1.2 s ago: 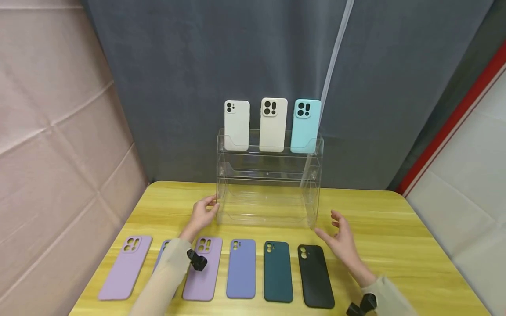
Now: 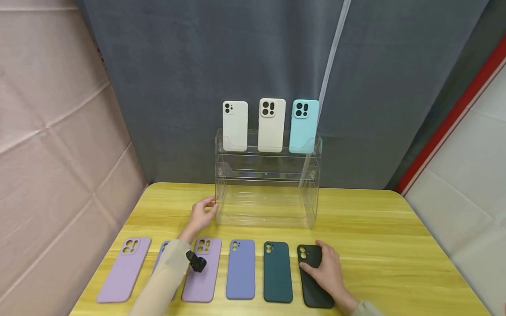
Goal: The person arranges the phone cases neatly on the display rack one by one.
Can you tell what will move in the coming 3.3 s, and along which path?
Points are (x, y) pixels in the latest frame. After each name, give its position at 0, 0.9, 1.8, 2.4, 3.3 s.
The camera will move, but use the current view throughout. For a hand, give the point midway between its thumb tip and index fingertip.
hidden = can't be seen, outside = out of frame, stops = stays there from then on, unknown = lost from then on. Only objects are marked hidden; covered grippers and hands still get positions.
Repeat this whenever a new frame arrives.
black phone case: (315, 276) (320, 272) (312, 211) (291, 166) (261, 142)
right hand: (310, 254) (313, 252) (310, 193) (293, 147) (263, 124)

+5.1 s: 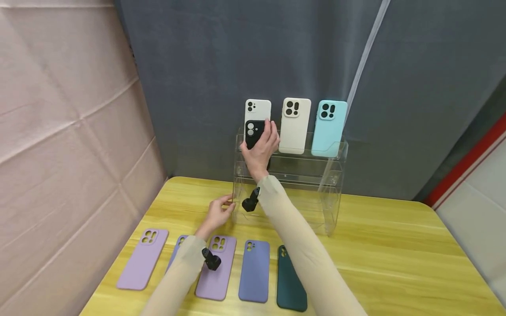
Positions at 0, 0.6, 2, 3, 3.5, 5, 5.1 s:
dark green phone case: (292, 278) (292, 278) (292, 278) (292, 278) (292, 278) (302, 280) (302, 279)
right hand: (256, 129) (252, 135) (285, 172) (294, 233) (292, 251) (293, 258) (293, 258)

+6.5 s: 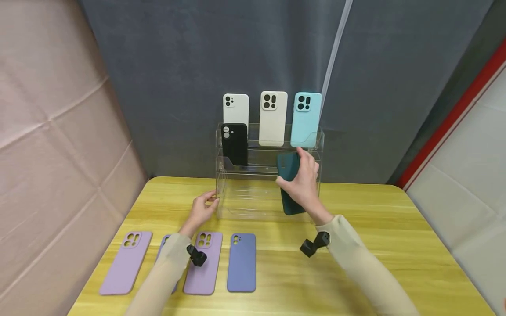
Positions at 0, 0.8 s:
dark green phone case: (291, 183) (278, 139)
right hand: (288, 161) (279, 119)

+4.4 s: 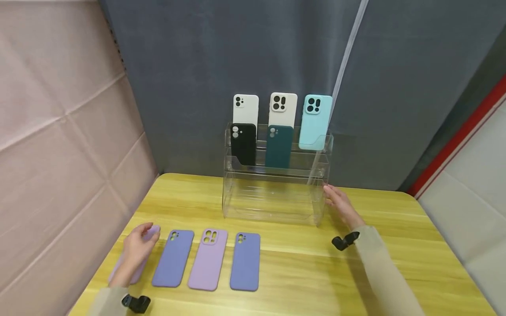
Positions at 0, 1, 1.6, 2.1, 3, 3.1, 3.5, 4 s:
lilac phone case: (135, 255) (136, 254) (143, 245) (164, 228) (217, 198) (227, 193) (258, 175) (299, 147)
left hand: (152, 230) (137, 247) (141, 236) (161, 220) (216, 191) (226, 185) (256, 168) (299, 139)

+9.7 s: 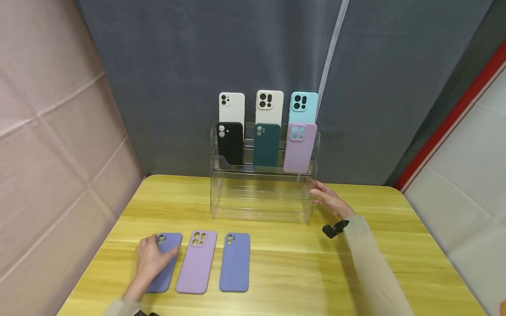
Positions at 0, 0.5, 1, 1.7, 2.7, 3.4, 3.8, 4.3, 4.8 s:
periwinkle blue phone case: (164, 262) (164, 263) (163, 256) (192, 217) (227, 159) (231, 162) (231, 165) (230, 173) (229, 174)
left hand: (162, 245) (163, 257) (161, 247) (189, 207) (225, 151) (228, 152) (228, 155) (229, 162) (227, 163)

